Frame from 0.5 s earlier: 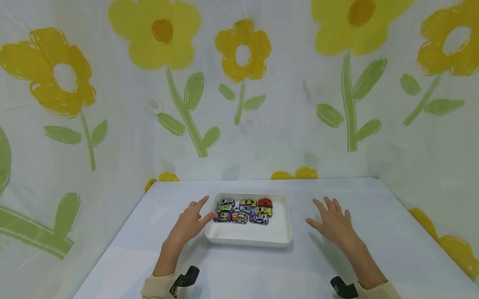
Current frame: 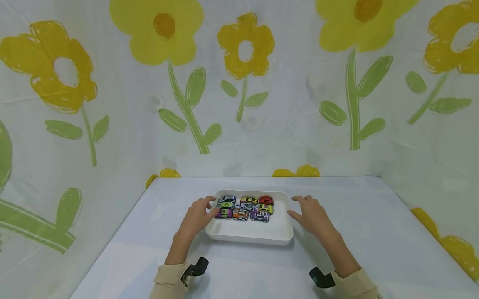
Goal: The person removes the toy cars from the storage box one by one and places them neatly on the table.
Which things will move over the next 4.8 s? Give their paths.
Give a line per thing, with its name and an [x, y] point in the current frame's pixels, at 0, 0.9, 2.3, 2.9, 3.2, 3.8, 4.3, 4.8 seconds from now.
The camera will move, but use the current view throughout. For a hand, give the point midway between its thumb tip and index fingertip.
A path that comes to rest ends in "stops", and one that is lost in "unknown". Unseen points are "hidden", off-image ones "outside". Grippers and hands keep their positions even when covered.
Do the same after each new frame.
purple and white toy car: [260, 216] [260, 216] [259, 216] [261, 213] [264, 207] [279, 200] [291, 197] [300, 198]
right hand: [291, 208] [262, 218] [259, 219] [263, 215] [266, 211] [281, 202] [293, 200] [301, 200]

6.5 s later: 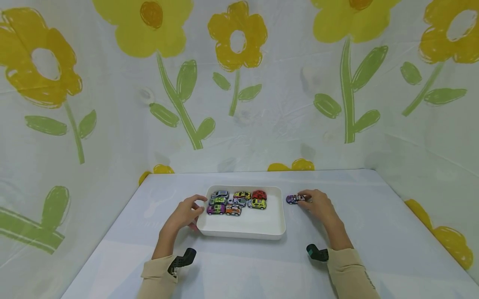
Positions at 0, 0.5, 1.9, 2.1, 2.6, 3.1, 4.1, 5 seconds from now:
right hand: [298, 199] [299, 199] [295, 191] [289, 189] [275, 193] [260, 194] [252, 205] [253, 206]

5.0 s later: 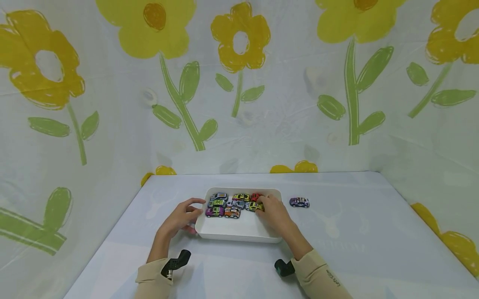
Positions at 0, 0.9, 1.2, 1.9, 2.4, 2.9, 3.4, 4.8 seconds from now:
yellow-green toy car: [254, 206] [255, 207] [257, 204] [262, 200] [274, 196] [285, 197] [294, 202] [299, 211]
right hand: [255, 208] [255, 209] [257, 207] [264, 201] [276, 198] [288, 199] [296, 204] [305, 214]

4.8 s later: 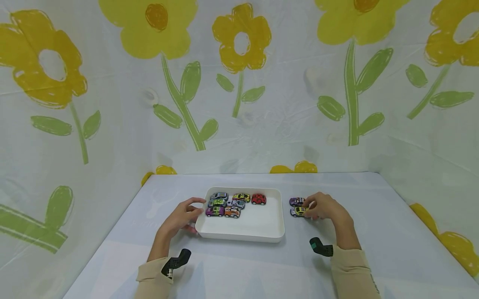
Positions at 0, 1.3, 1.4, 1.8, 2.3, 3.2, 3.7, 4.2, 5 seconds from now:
right hand: [304, 213] [304, 213] [304, 213] [302, 208] [294, 204] [269, 204] [259, 202] stops

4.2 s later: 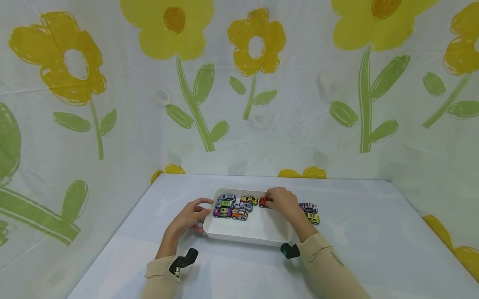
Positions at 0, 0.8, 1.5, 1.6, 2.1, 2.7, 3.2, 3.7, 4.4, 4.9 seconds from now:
red toy car: [265, 202] [265, 202] [264, 203] [264, 203] [264, 208] [262, 217] [263, 216] [278, 213] [303, 216] [306, 224]
right hand: [264, 201] [264, 203] [263, 204] [263, 205] [264, 210] [262, 218] [262, 219] [279, 216] [304, 220] [308, 228]

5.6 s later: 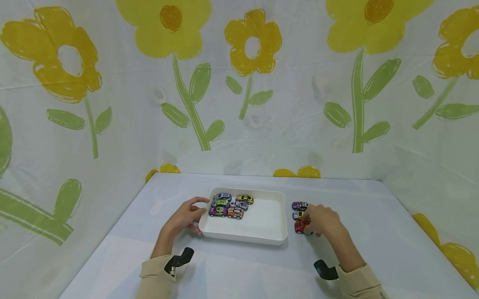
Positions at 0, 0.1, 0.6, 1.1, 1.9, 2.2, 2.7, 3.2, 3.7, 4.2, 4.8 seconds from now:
right hand: [304, 230] [303, 230] [304, 231] [304, 231] [304, 227] [302, 222] [291, 218] [274, 219] [259, 221] [245, 218] [234, 214]

